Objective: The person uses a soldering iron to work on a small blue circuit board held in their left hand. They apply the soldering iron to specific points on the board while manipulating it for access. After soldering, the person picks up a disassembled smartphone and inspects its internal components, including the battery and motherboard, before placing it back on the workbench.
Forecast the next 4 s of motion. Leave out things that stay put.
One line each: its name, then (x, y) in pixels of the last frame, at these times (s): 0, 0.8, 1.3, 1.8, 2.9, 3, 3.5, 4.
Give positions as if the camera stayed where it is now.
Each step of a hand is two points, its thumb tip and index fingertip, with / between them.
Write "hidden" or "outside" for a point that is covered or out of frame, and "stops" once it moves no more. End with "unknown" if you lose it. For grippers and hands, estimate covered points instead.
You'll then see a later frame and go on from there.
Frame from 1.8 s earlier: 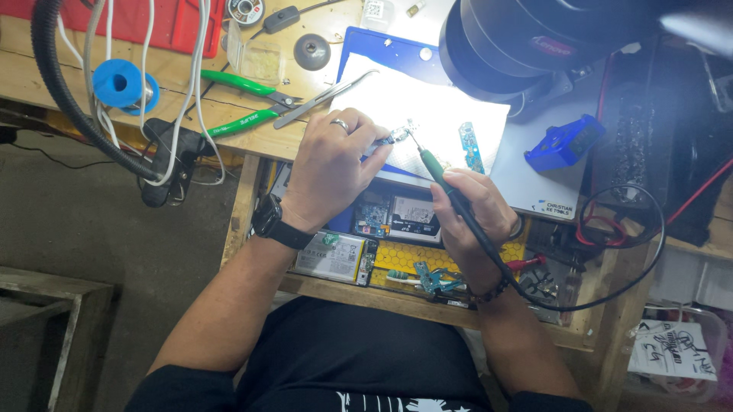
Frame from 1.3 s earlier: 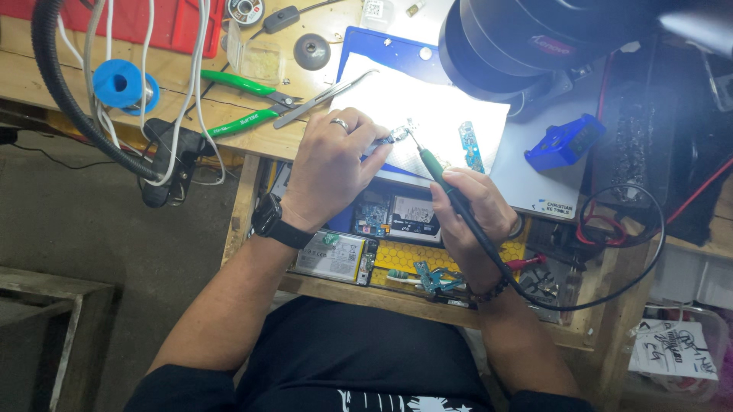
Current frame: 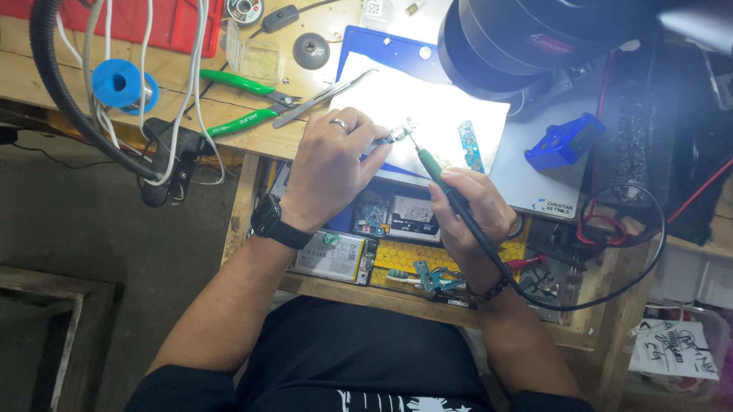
small blue circuit board: (397, 134) (404, 130) (395, 130) (403, 135) (404, 130) (406, 125) (406, 125) (410, 143)
green and black soldering iron: (448, 191) (488, 194) outside hidden hidden hidden hidden hidden
left hand: (387, 149)/(384, 136) (398, 146)/(396, 137) (408, 148)/(408, 127) (417, 152)/(418, 130) (405, 145)/(406, 135) (399, 141)/(400, 131) (390, 139)/(392, 132) (387, 148)/(389, 140)
right hand: (432, 184)/(448, 173) (470, 182)/(479, 174) outside outside (666, 39)/(658, 46) (714, 71)/(719, 58) (434, 152)/(447, 133) (423, 147)/(435, 132)

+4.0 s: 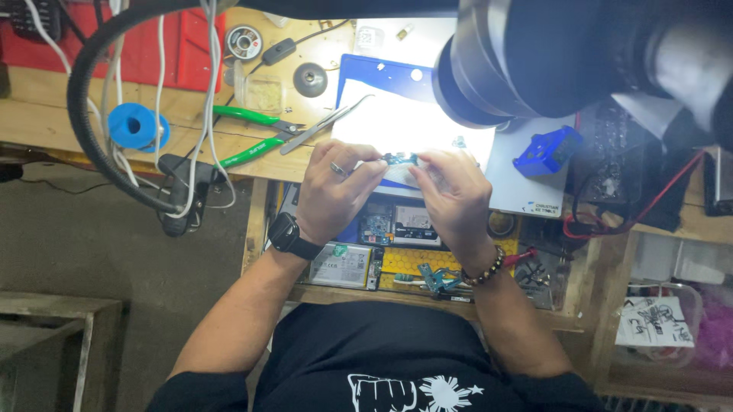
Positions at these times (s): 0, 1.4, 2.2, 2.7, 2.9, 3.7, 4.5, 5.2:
opened smartphone with silver battery: (336, 265) (336, 265) (336, 265) (334, 275) (337, 272) (354, 249) (389, 200) (388, 197)
phone motherboard with copper patch: hidden hidden (292, 288) (291, 281) (294, 276) (323, 232) (380, 166) (379, 169)
left hand: (380, 172)/(381, 166) (339, 165)/(335, 156) (260, 245)/(259, 239) (289, 276)/(281, 261) (289, 264)/(283, 253) (314, 210)/(325, 207) (375, 207)/(380, 176) (374, 207)/(380, 175)
right hand: (414, 169)/(424, 155) (463, 187)/(469, 188) (412, 268)/(414, 266) (377, 285)/(377, 268) (379, 282)/(379, 262) (395, 271)/(388, 259) (398, 229)/(420, 210) (423, 212)/(422, 205)

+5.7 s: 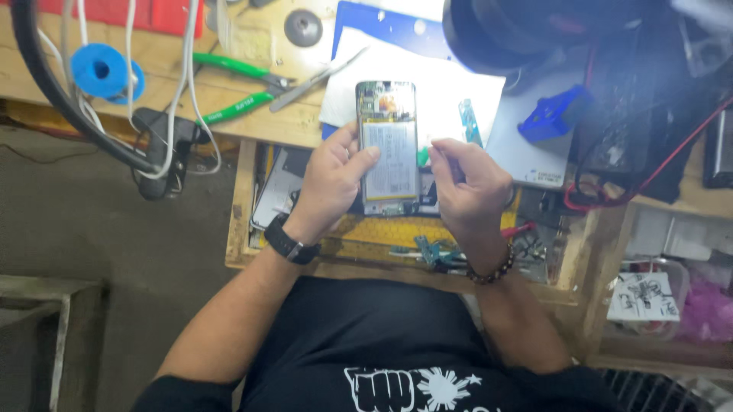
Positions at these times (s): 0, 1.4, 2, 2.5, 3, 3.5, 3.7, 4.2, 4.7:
opened smartphone with silver battery: (388, 149) (392, 145) (380, 164) (377, 167) (376, 171) (368, 172) (351, 160) (330, 145) (371, 183)
phone motherboard with copper patch: (386, 102) (394, 99) (390, 118) (387, 123) (390, 131) (403, 122) (416, 124) (356, 226) hidden
left hand: (375, 147)/(385, 116) (382, 152)/(388, 117) (369, 167)/(368, 127) (364, 173)/(359, 128) (364, 175)/(361, 132) (357, 176)/(355, 132) (338, 166)/(330, 121) (316, 148)/(310, 107) (358, 181)/(359, 144)
right hand: (435, 149)/(438, 142) (411, 122)/(423, 102) (421, 116)/(421, 98) (410, 125)/(410, 108) (410, 123)/(415, 121) (423, 123)/(428, 103) (436, 131)/(437, 117) (370, 225)/(368, 219) (416, 149)/(411, 129)

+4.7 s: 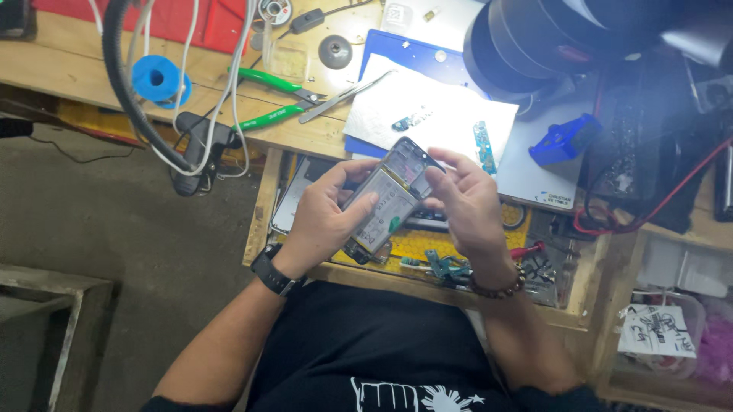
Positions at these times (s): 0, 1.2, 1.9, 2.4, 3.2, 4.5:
opened smartphone with silver battery: (387, 200) (395, 205) (400, 226) stops
left hand: (374, 198)/(377, 164) (385, 175)/(383, 172) (395, 204)/(395, 198) (398, 215)/(400, 190) (396, 212)/(395, 195) (393, 205)/(388, 199)
right hand: (430, 171)/(426, 152) (415, 177)/(413, 162) (405, 196)/(410, 187) (404, 197)/(409, 189) (404, 198)/(409, 197) (401, 199)/(402, 195)

